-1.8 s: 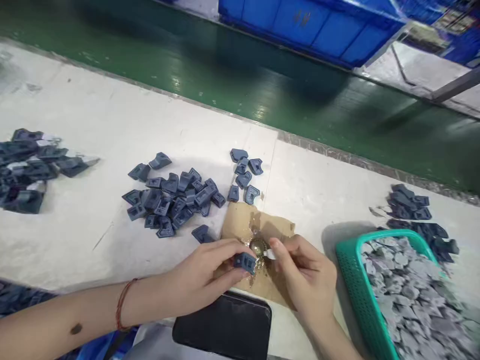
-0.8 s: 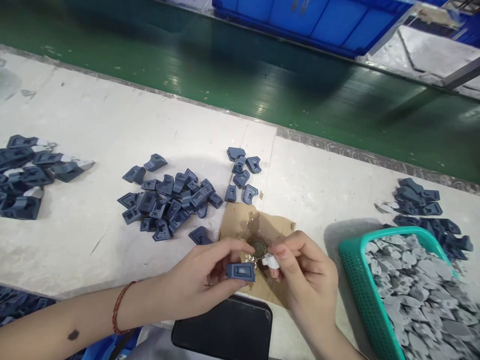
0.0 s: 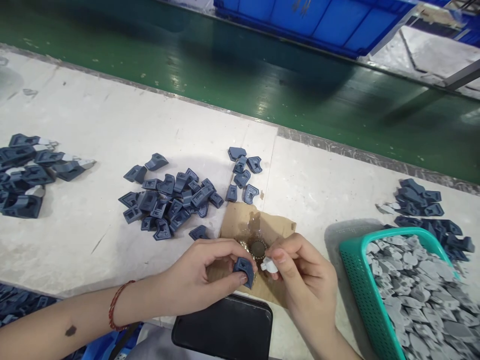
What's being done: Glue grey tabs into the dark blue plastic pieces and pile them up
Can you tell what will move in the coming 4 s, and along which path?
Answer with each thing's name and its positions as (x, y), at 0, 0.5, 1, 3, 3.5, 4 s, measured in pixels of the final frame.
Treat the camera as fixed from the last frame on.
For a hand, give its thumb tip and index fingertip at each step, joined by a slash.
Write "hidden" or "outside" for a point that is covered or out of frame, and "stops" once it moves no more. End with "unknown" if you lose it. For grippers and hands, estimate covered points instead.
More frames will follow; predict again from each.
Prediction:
small grey tab: (269, 265) (255, 267) (247, 268) hidden hidden hidden
dark blue plastic piece: (156, 162) (156, 162) (156, 162) (152, 162) (147, 140) (255, 278)
small grey tab: hidden hidden hidden (338, 265) (289, 252) (267, 248)
left hand: (246, 275)/(257, 272) (248, 271)/(247, 284) (250, 267)/(238, 284) (152, 165)/(149, 149) (158, 150)/(156, 143) (259, 294)/(266, 284)
right hand: (268, 248)/(270, 266) (256, 253)/(262, 276) (251, 258)/(256, 280) (332, 266)/(327, 251) (290, 236)/(291, 255) (269, 243)/(275, 258)

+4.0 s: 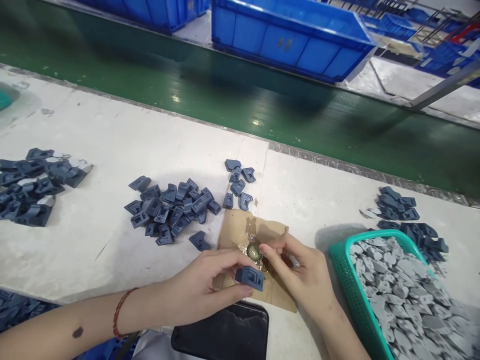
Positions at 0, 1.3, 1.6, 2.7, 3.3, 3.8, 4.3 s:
dark blue plastic piece: (251, 278) (243, 270) (244, 266) (247, 264) (235, 260) (234, 260) (221, 267)
small grey tab: (262, 251) (271, 252) (268, 264) (256, 261) (252, 260) (250, 261) (233, 287)
left hand: (255, 292)/(261, 283) (242, 282)/(242, 268) (243, 276)/(260, 261) (237, 271)/(253, 258) (243, 267)/(250, 262) (244, 267)/(249, 265) (253, 311)/(230, 277)
right hand: (264, 246)/(270, 260) (273, 238)/(273, 257) (268, 246)/(274, 269) (254, 244)/(261, 272) (258, 256)/(255, 273) (252, 256)/(256, 281) (351, 263)/(350, 253)

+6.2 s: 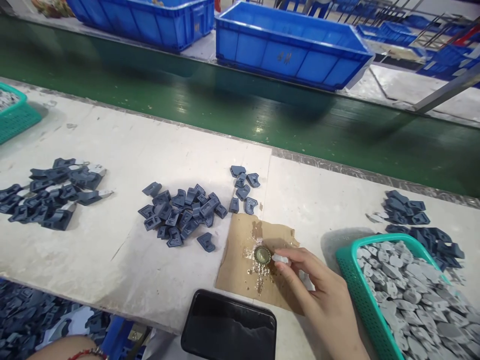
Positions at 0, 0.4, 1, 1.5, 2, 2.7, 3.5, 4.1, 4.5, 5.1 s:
dark blue plastic piece: (152, 189) (152, 189) (152, 189) (146, 181) (249, 263) (247, 262) (243, 258) (243, 251) (244, 256) (240, 259)
small grey tab: (280, 259) (273, 255) (272, 258) (270, 257) (284, 255) (274, 255) (277, 253) (271, 256) (270, 254) (259, 256)
right hand: (278, 263)/(273, 258) (275, 261)/(267, 256) (275, 264)/(269, 259) (274, 263)/(267, 260) (287, 256)/(286, 252) (277, 259)/(275, 256) (281, 256)/(278, 252) (275, 259)/(272, 256) (271, 258)/(270, 256) (260, 262)/(260, 262)

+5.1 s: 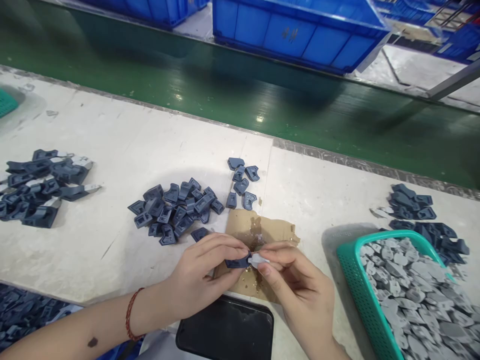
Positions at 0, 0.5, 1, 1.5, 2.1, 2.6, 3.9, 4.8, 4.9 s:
dark blue plastic piece: (237, 261) (234, 262) (235, 263) (218, 262) (77, 200) hidden (82, 177) stops
small grey tab: (257, 260) (250, 260) (249, 261) (233, 271) (95, 197) hidden (101, 175) stops
dark blue plastic piece: hidden hidden hidden hidden hidden hidden (161, 235) (243, 267) (244, 266)
small grey tab: hidden hidden hidden hidden hidden hidden (264, 256) (281, 257) (284, 257)
left hand: (240, 264)/(250, 261) (243, 267)/(250, 261) (245, 269)/(249, 264) (242, 283)/(231, 270) (118, 192)/(108, 202) (102, 173)/(77, 155) (166, 229)/(168, 217) (247, 273)/(255, 263) (248, 274)/(254, 263)
right hand: (258, 263)/(259, 263) (254, 259)/(253, 265) (251, 260)/(253, 280) (353, 268)/(342, 256) (367, 274)/(363, 262) unknown

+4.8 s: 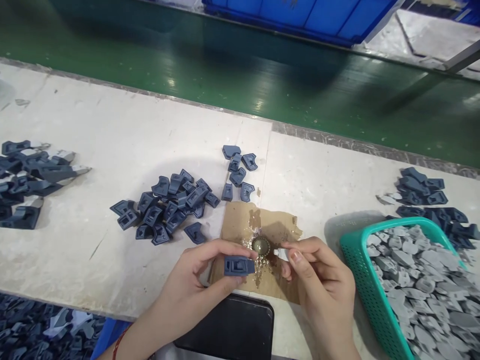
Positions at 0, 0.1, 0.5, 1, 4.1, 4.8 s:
dark blue plastic piece: (239, 266) (239, 266) (234, 256) (238, 264) (62, 195) (62, 195)
small grey tab: (281, 254) (284, 255) (281, 263) (269, 272) (82, 189) (82, 189)
small grey tab: hidden hidden hidden hidden (362, 263) (276, 250)
left hand: (244, 271)/(252, 260) (245, 272)/(251, 261) (239, 256)/(243, 252) (243, 259)/(245, 257) (174, 203)/(179, 185) (224, 264)/(229, 253)
right hand: (288, 250)/(281, 253) (292, 249)/(283, 250) (281, 262)/(277, 256) (263, 274)/(267, 266) (354, 272)/(340, 247) (278, 242)/(276, 258)

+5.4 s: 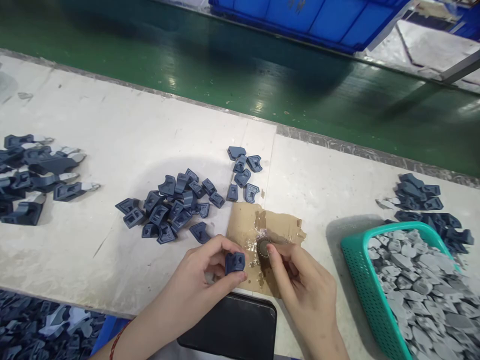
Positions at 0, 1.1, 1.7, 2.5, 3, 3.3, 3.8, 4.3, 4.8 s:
dark blue plastic piece: (235, 263) (241, 268) (241, 270) (237, 293) (121, 230) (66, 200) stops
small grey tab: hidden (257, 264) (254, 267) (259, 292) (138, 222) (89, 193) stops
dark blue plastic piece: (200, 232) (200, 232) (200, 232) (200, 232) (200, 232) (200, 232) (202, 236) (213, 262) (232, 272)
small grey tab: hidden hidden hidden hidden hidden hidden (302, 252) (291, 247) (277, 249)
left hand: (242, 268)/(244, 260) (250, 270)/(254, 273) (249, 275)/(252, 280) (251, 299)/(253, 298) unknown
right hand: (270, 250)/(268, 261) (260, 258)/(258, 273) (256, 263)/(257, 279) (262, 282)/(261, 307) (370, 249)/(371, 252) unknown

